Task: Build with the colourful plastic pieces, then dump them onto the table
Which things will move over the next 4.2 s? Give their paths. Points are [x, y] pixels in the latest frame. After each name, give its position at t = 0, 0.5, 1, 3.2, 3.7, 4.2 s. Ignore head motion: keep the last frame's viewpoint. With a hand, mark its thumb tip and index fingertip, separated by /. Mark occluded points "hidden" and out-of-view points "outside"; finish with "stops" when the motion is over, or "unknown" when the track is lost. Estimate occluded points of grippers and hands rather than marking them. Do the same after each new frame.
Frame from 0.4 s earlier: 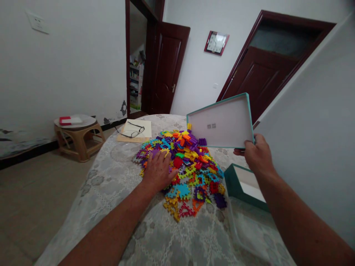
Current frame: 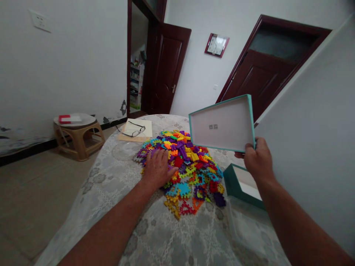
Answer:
teal box lid: [222, 124] [243, 123] [246, 140] hidden hidden [248, 165]
right hand: [247, 145]/[247, 139] [270, 144]/[271, 137] [259, 147]/[259, 146] unknown

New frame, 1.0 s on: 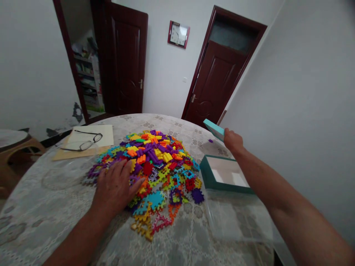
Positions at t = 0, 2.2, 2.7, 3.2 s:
teal box lid: [215, 130] hidden hidden [217, 158]
left hand: [140, 177]/[134, 164] [132, 183]/[126, 164] unknown

